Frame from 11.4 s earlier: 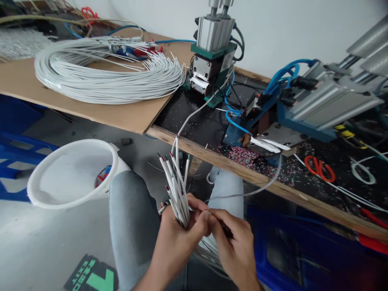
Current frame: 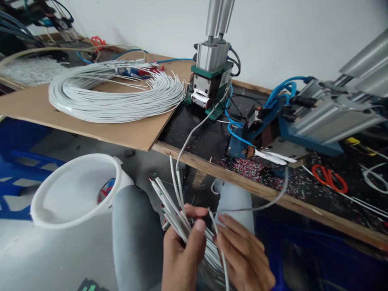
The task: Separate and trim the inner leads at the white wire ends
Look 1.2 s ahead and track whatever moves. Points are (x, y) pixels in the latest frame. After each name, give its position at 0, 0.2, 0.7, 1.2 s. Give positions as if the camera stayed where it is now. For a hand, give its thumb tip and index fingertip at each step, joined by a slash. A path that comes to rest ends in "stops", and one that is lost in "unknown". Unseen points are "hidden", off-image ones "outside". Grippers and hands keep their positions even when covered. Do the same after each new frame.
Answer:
bundle of white wires: (181, 224) (165, 239) (169, 236) hidden
left hand: (203, 219)/(199, 214) (169, 222)/(178, 216) (179, 223)/(189, 230) unknown
right hand: (219, 232)/(216, 225) (206, 205)/(194, 194) (182, 215)/(177, 224) (194, 227)/(196, 239)

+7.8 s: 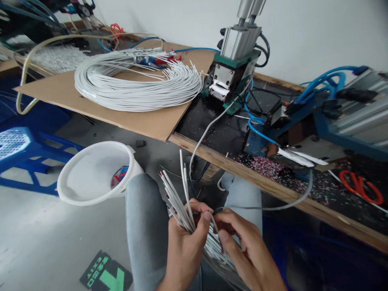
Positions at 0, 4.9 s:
left hand: (210, 209)/(210, 217) (196, 206)/(201, 206)
right hand: (217, 229)/(214, 232) (217, 220)/(203, 206)

